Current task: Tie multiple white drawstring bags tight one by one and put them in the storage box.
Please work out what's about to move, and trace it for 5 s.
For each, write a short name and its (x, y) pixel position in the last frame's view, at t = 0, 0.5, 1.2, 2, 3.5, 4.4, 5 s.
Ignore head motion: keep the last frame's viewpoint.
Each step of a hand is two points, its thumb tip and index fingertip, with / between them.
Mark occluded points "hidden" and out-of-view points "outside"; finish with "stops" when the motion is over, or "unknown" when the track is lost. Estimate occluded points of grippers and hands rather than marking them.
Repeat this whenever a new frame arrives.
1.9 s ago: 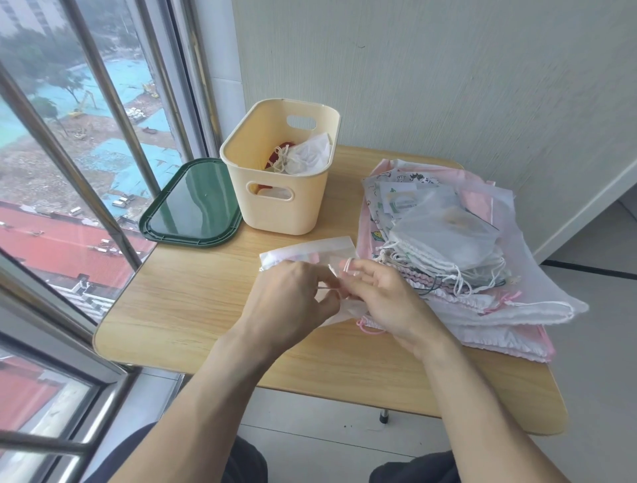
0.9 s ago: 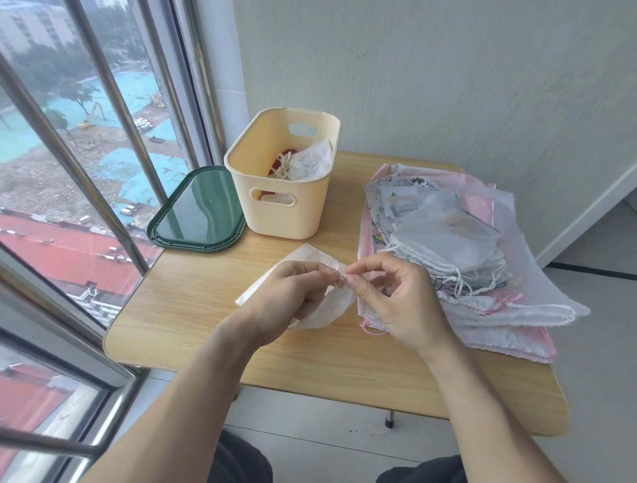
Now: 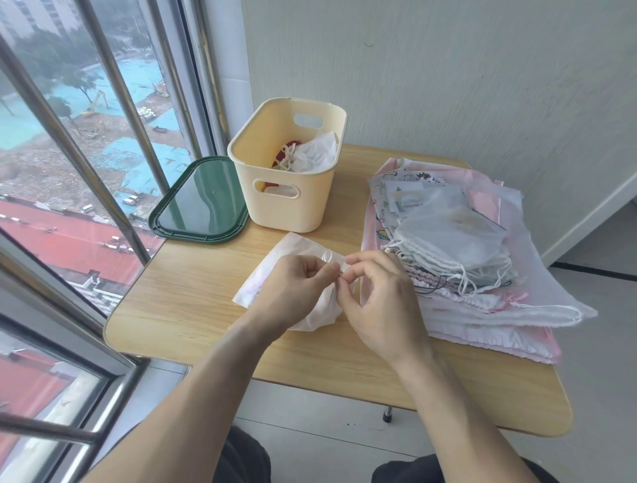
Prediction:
white drawstring bag with pink contents: (293, 279) (291, 279) (279, 279) (285, 275) (289, 271) (296, 277) (298, 289)
left hand: (335, 261)/(333, 285) (333, 260)/(338, 283) (327, 268)/(324, 288) (337, 294)/(322, 289) (320, 294)/(338, 289) (344, 303)/(348, 311) (334, 309)/(308, 320)
right hand: (340, 280)/(347, 284) (339, 279)/(342, 276) (328, 308)/(337, 318) (354, 290)/(362, 314) (344, 307)/(354, 305) (357, 328)/(370, 335) (349, 312)/(365, 320)

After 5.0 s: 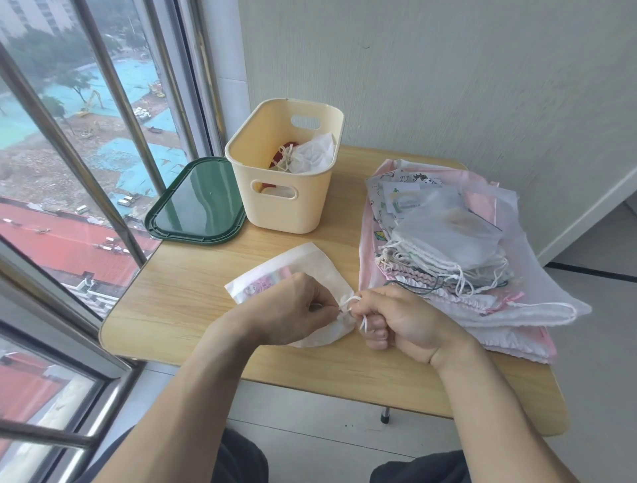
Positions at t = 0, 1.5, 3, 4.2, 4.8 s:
white drawstring bag with pink contents: (296, 290) (290, 283) (290, 284) (279, 275) (272, 274)
left hand: (332, 310)/(306, 321) (317, 281)/(317, 298) (337, 265)/(336, 288) (319, 268)/(323, 281) (319, 273)/(316, 286)
right hand: (347, 313)/(363, 321) (416, 246)/(428, 235) (345, 291)/(351, 303) (363, 325)/(367, 317) (339, 306)/(338, 309)

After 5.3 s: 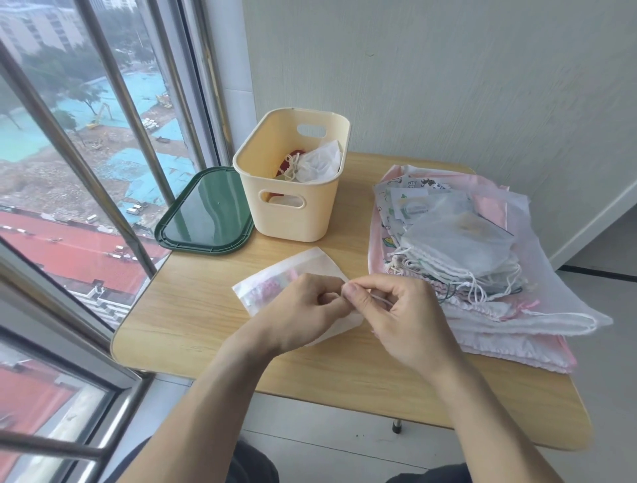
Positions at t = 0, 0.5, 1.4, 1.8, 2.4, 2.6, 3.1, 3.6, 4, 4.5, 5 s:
white drawstring bag with pink contents: (299, 292) (314, 301) (299, 307) (307, 311) (300, 307) (295, 302) (297, 304) (299, 302) (297, 332) (291, 338) (286, 331)
left hand: (357, 294)/(352, 317) (357, 286)/(351, 307) (343, 302)/(332, 327) (346, 283)/(343, 301) (346, 283)/(340, 295) (347, 285)/(341, 293) (348, 291)/(338, 297) (348, 282)/(348, 288) (349, 274)/(345, 282) (346, 275)/(337, 288) (325, 267)/(319, 287)
right hand: (349, 286)/(340, 294) (362, 285)/(375, 287) (339, 317)/(343, 322) (357, 282)/(356, 293) (343, 306)/(350, 304) (346, 304)/(351, 297) (343, 310)/(354, 318) (353, 297)/(361, 306) (354, 292)/(358, 301) (345, 300)/(352, 296) (357, 307)/(359, 323)

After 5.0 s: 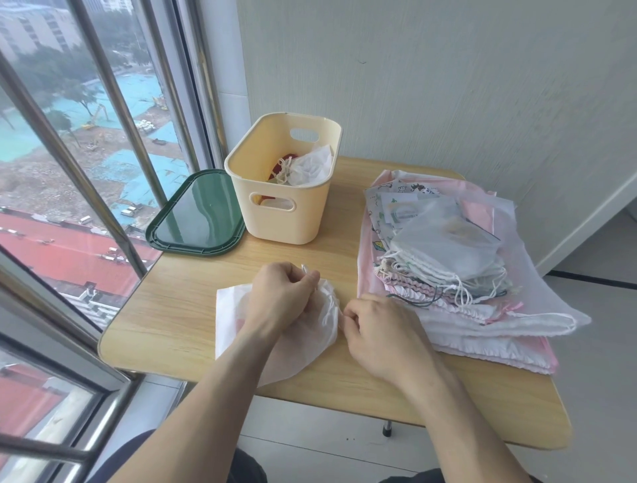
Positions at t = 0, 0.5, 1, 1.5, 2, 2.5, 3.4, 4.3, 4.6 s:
white drawstring bag with pink contents: (275, 332) (275, 328) (277, 339) (297, 346) (326, 295) (333, 271) (290, 147) (309, 175) (314, 168)
left hand: (314, 269)/(308, 288) (310, 270)/(303, 287) (373, 297)/(336, 291) (345, 304)/(356, 286) (324, 278)/(321, 236) (334, 267)/(310, 253) (278, 146)/(269, 114) (283, 183)/(281, 193) (301, 174)/(295, 184)
right hand: (344, 308)/(347, 324) (344, 332)/(363, 354) (355, 300)/(354, 319) (365, 275)/(357, 263) (334, 317)/(339, 263) (355, 294)/(345, 262) (307, 164)/(288, 135) (311, 146)/(302, 155) (359, 149)/(350, 153)

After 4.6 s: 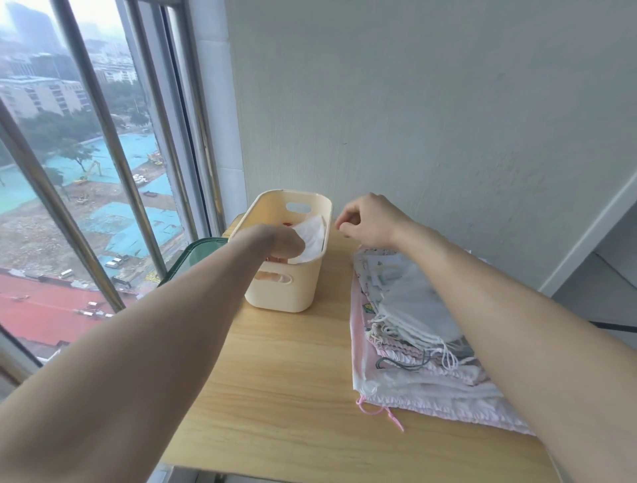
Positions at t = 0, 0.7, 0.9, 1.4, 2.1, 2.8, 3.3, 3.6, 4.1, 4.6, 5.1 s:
white drawstring bag with brownish contents: (423, 304) (430, 301) (429, 301) (385, 291) (380, 304) (379, 305) (377, 302) (370, 322) (358, 334) (352, 329) (367, 327)
left hand: (294, 248)/(289, 256) (385, 327)/(391, 306) (384, 313)/(393, 303) (343, 318)/(356, 295) (329, 322)/(324, 346) (312, 302)/(306, 311) (297, 289)/(286, 320) (331, 308)/(315, 336) (319, 319)/(294, 341) (323, 336)/(296, 359) (334, 315)/(313, 330)
right hand: (345, 226)/(337, 228) (413, 342)/(428, 329) (425, 342)/(428, 337) (414, 328)/(401, 307) (445, 323)/(438, 314) (477, 314)/(468, 307) (490, 317)/(494, 314) (446, 326)/(441, 319) (417, 381)/(401, 387) (402, 361)/(408, 378) (404, 342)/(456, 364)

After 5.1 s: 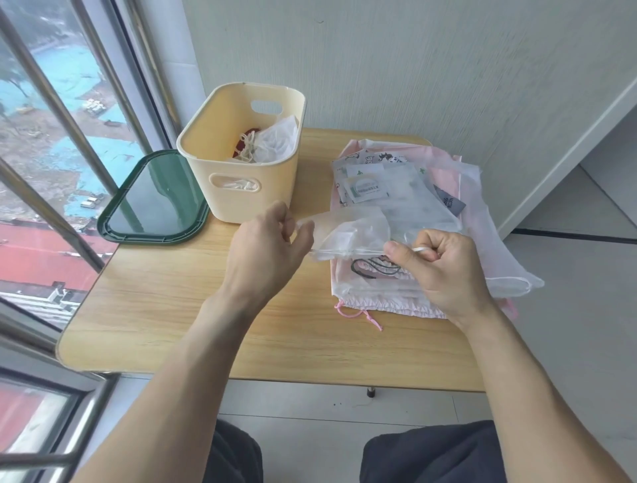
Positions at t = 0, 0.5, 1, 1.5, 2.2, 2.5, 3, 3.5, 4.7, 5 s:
white drawstring bag with brownish contents: (345, 232) (344, 245) (342, 251) (340, 259) (342, 250) (334, 248) (332, 256) (326, 271) (320, 298) (327, 303)
left hand: (308, 221)/(285, 237) (376, 296)/(367, 275) (358, 259)/(359, 258) (291, 240)/(268, 205) (343, 282)/(342, 259) (364, 279)/(353, 248) (347, 255)/(345, 263) (362, 260)/(374, 266) (361, 271)/(358, 268) (357, 286)/(343, 291)
right hand: (384, 245)/(439, 262) (378, 240)/(400, 248) (355, 251)/(352, 231) (343, 295)/(345, 238) (407, 227)/(415, 215) (361, 264)/(365, 270) (360, 257)/(355, 264) (367, 272)/(350, 286) (348, 261)/(340, 280) (342, 266)/(336, 284)

